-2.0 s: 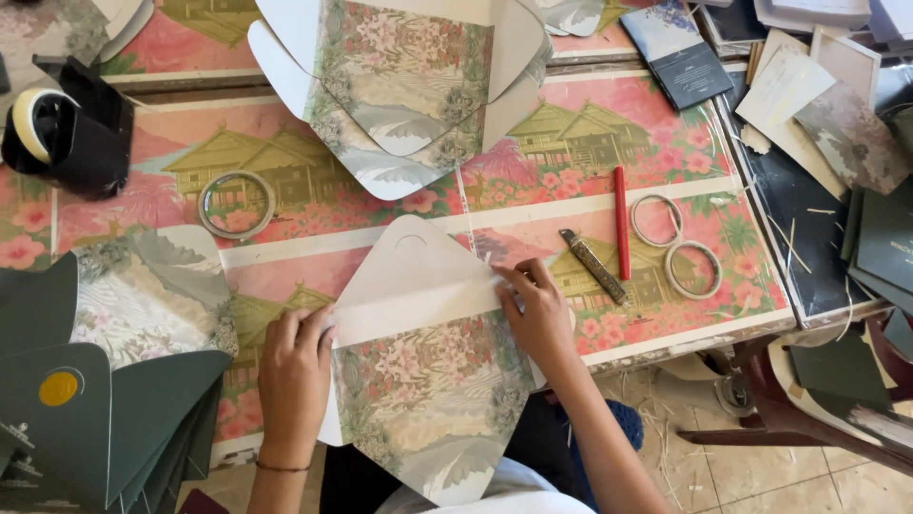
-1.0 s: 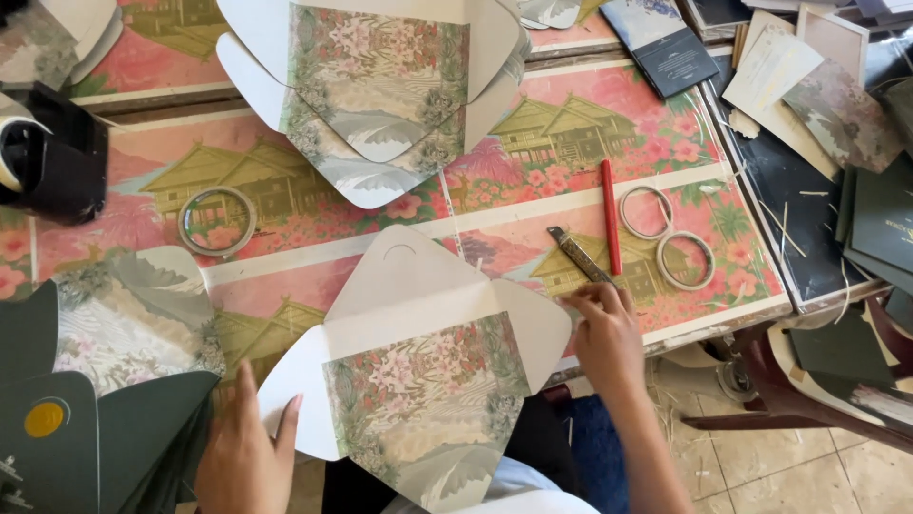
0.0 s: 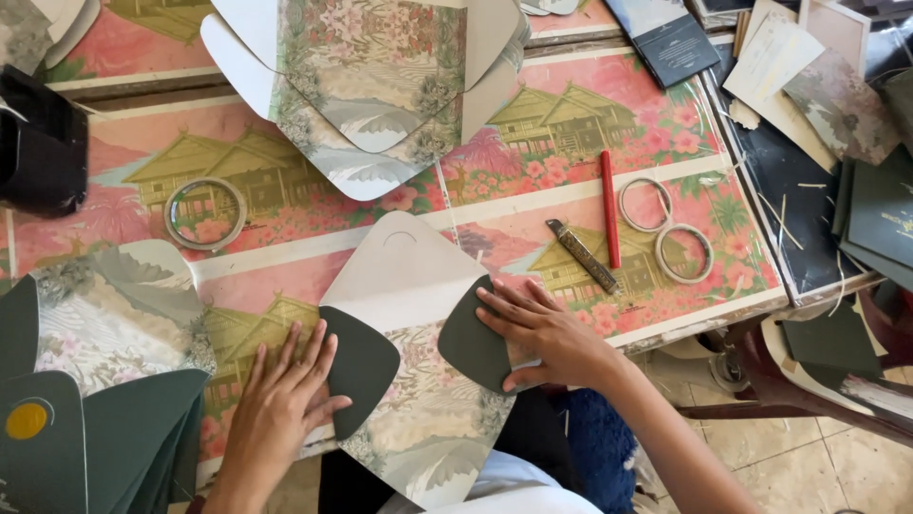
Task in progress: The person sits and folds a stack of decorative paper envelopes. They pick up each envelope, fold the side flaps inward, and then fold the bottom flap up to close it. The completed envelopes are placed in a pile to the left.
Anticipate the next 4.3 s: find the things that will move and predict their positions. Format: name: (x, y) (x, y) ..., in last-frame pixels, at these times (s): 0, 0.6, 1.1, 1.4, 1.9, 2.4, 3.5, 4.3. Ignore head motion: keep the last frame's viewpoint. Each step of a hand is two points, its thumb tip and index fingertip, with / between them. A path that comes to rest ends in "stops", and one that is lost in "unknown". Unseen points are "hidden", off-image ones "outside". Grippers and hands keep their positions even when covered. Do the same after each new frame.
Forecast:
green envelope with floral lining: (417, 364) (413, 357) (415, 374) (416, 380) (420, 382) (423, 392) (67, 371) (67, 371)
green envelope with floral lining: (371, 46) (371, 46) (371, 46) (371, 46) (371, 46) (371, 46) (436, 367) (440, 360)
left hand: (349, 402)/(336, 334) (355, 389)/(344, 324) (356, 352)/(330, 297) (358, 357)/(383, 296) (377, 353)/(382, 301) (366, 382)/(352, 317) (305, 374)/(308, 355) (328, 340)/(329, 323)
right hand: (502, 389)/(477, 311) (488, 325)/(477, 301) (483, 328)/(465, 294) (479, 329)/(468, 315) (425, 388)/(407, 324) (398, 232)/(377, 189) (473, 340)/(464, 311) (508, 299)/(510, 286)

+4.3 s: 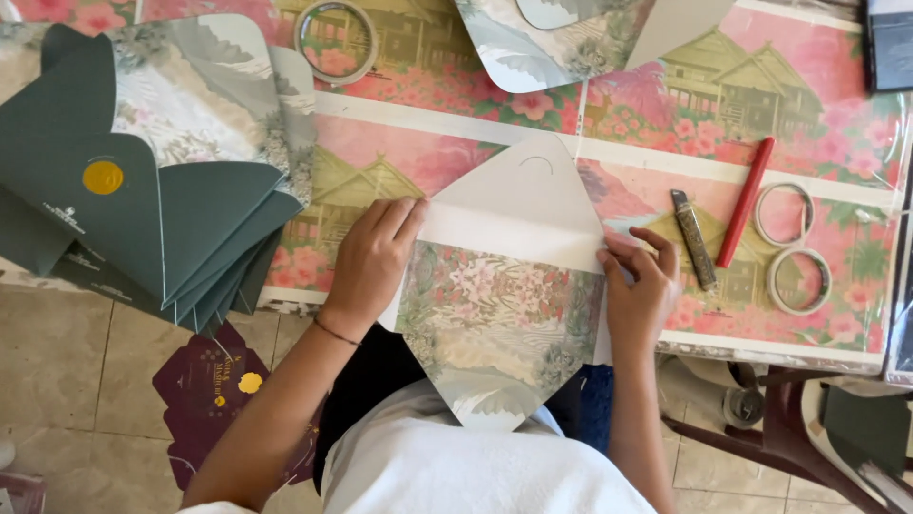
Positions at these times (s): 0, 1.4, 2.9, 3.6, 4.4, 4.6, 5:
green envelope with floral lining: (502, 286) (501, 265) (490, 296) (466, 325) (184, 165) stops
green envelope with floral lining: (571, 11) (571, 11) (571, 11) (571, 11) (552, 56) (561, 41) outside
left hand: (420, 223)/(427, 206) (424, 286)/(440, 240) (452, 260)/(502, 219) (423, 302)/(436, 250) (179, 198)/(120, 211) (389, 200)/(357, 144) (419, 215)/(405, 162)
right hand: (603, 253)/(613, 240) (570, 333)/(575, 254) (535, 288)/(518, 236) (551, 49)/outside (550, 164)/(558, 196) (574, 126)/(608, 134) outside

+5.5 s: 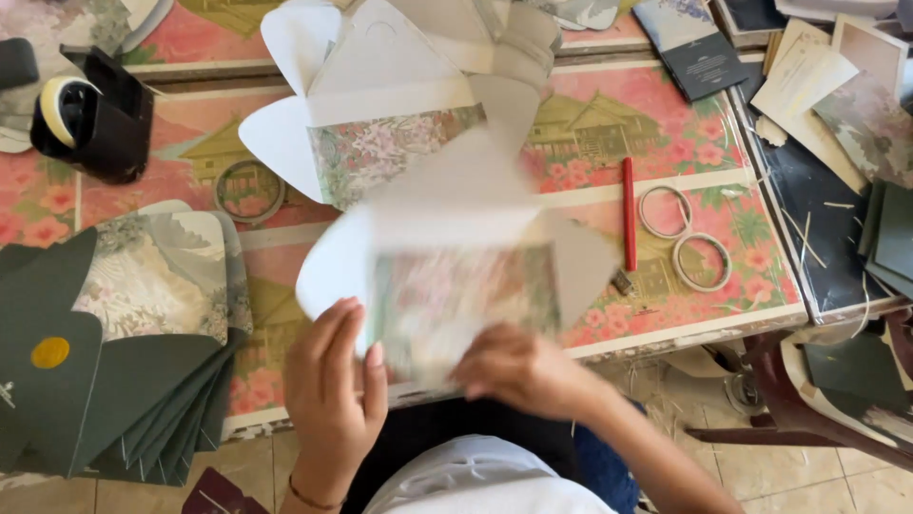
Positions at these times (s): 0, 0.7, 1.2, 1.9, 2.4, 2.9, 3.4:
green envelope with floral lining: (459, 286) (437, 324) (437, 330) (434, 330) (436, 327) (433, 317) (431, 320)
left hand: (374, 347)/(357, 312) (347, 306)/(345, 278) (350, 305)/(344, 286) (314, 360)/(258, 326) (380, 352)/(365, 317) (374, 362)/(377, 308) (373, 322)/(355, 290)
right hand: (466, 393)/(455, 380) (508, 271)/(506, 252) (511, 284)/(513, 269) (608, 319)/(580, 304) (512, 335)/(496, 295) (512, 366)/(491, 296) (504, 294)/(498, 291)

